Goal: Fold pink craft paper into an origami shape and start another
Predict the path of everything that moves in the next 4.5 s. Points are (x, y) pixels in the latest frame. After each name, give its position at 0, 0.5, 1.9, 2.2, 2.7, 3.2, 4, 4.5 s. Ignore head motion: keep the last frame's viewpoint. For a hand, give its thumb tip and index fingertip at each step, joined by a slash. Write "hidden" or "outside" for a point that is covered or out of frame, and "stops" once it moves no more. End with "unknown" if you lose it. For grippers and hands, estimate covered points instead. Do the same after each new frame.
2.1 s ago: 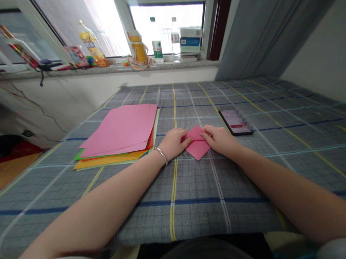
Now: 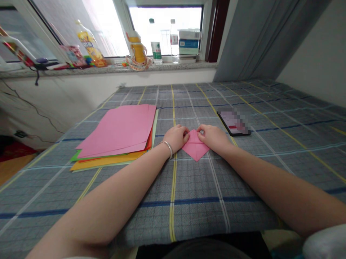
folded pink origami paper: (196, 145) (196, 145) (202, 141) stops
left hand: (189, 135)/(189, 134) (188, 132)/(188, 134) (188, 139)/(184, 142) (188, 138)/(183, 142) (186, 139)/(181, 142) (181, 141)/(181, 143) (187, 140)/(183, 142) (185, 139)/(181, 143)
right hand: (199, 133)/(198, 133) (197, 132)/(198, 134) (202, 128)/(203, 130) (201, 131)/(206, 136) (202, 131)/(206, 133) (202, 132)/(205, 131) (203, 128)/(205, 130) (202, 131)/(206, 133)

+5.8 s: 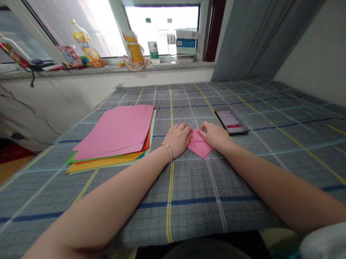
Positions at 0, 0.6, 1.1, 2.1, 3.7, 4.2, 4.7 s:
folded pink origami paper: (200, 142) (202, 143) (201, 143) (202, 142) (200, 138) (201, 141) (196, 133)
left hand: (191, 135)/(191, 133) (197, 137)/(198, 129) (199, 138)/(198, 129) (198, 140)/(198, 129) (183, 135)/(189, 133) (192, 138)/(189, 134) (189, 132)/(188, 127)
right hand: (199, 130)/(202, 131) (199, 135)/(204, 131) (201, 141)/(207, 134) (210, 143)/(216, 144) (215, 138)/(212, 140) (206, 133)/(204, 135) (203, 132)/(203, 132)

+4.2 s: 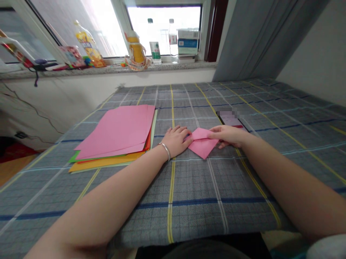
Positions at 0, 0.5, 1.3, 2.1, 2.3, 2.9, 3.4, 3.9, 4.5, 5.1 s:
folded pink origami paper: (202, 142) (198, 134) (200, 117) (204, 120) (197, 117) (196, 128) (197, 141) (197, 144) stops
left hand: (193, 139)/(191, 135) (191, 133)/(189, 127) (197, 136)/(203, 127) (194, 129)/(199, 121) (185, 121)/(191, 116) (184, 123)/(185, 121) (185, 134)/(183, 138) (187, 137)/(185, 139) (191, 142)/(197, 139) (184, 152)/(193, 147)
right hand: (208, 133)/(205, 135) (205, 133)/(204, 133) (204, 128)/(202, 123) (196, 132)/(199, 122) (204, 123)/(213, 115) (206, 122)/(208, 128) (206, 134)/(208, 139) (204, 137)/(206, 137) (205, 141)/(199, 140) (212, 152)/(201, 144)

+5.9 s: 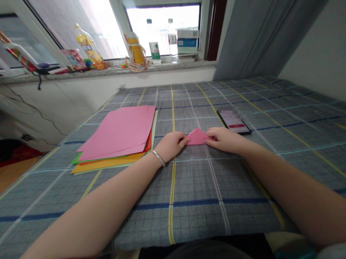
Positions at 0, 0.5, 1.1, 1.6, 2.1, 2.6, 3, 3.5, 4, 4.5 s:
left hand: (189, 139)/(185, 145) (188, 137)/(185, 141) (185, 141)/(182, 142) (182, 142)/(178, 146) (178, 141)/(177, 143) (196, 143)/(199, 133) (195, 142)/(198, 132) (199, 141)/(199, 131) stops
right hand: (204, 141)/(210, 145) (201, 137)/(206, 139) (200, 138)/(200, 133) (200, 138)/(201, 134) (200, 138)/(201, 134) (200, 136)/(202, 134) (201, 136)/(202, 134) (207, 139)/(214, 142) (209, 144)/(218, 146) (209, 145)/(219, 146)

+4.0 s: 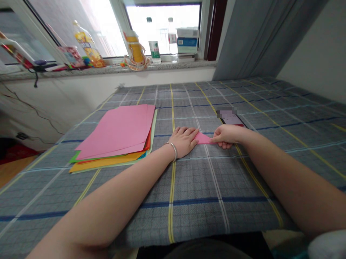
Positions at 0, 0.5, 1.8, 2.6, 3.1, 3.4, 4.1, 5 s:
folded pink origami paper: (200, 138) (200, 138) (193, 138) (193, 138) (193, 138) (193, 138) (197, 137) (197, 139)
left hand: (199, 140)/(199, 131) (199, 140)/(199, 131) (188, 141)/(192, 132) (175, 143)/(178, 143) (180, 143)/(176, 147) (179, 145)/(174, 147) (197, 141)/(199, 131) (192, 143)/(196, 131)
right hand: (208, 144)/(218, 145) (209, 144)/(219, 145) (198, 140)/(203, 138) (196, 141)/(204, 138) (196, 141)/(204, 139) (196, 142)/(204, 139) (195, 142)/(205, 139) (205, 145)/(211, 142)

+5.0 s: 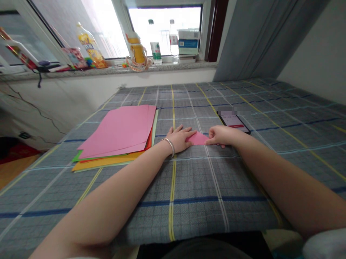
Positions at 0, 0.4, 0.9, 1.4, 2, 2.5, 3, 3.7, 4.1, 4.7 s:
folded pink origami paper: (197, 139) (196, 138) (196, 138) (196, 137) (197, 133) (195, 129) (188, 123) (195, 130) (195, 128) (196, 127)
left hand: (192, 143)/(196, 131) (183, 143)/(190, 133) (179, 144)/(189, 135) (195, 143)/(192, 139) (197, 136)/(191, 137) (190, 130)/(188, 131) (183, 126)/(181, 128) (191, 133)/(187, 134) (187, 131)/(184, 132) (185, 129)/(182, 130)
right hand: (205, 145)/(212, 142) (210, 145)/(216, 143) (213, 144)/(215, 142) (203, 142)/(201, 141) (201, 135)/(200, 136) (207, 131)/(207, 131) (212, 126)/(212, 123) (202, 132)/(202, 135) (207, 130)/(207, 132) (210, 129)/(210, 130)

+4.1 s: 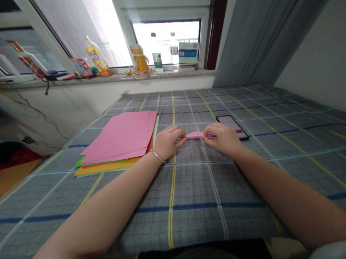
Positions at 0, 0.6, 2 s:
folded pink origami paper: (195, 135) (195, 134) (183, 127)
left hand: (187, 138)/(184, 139) (185, 135)/(182, 136) (183, 127)/(179, 120)
right hand: (206, 136)/(206, 138) (208, 135)/(209, 136) (199, 139)/(200, 138)

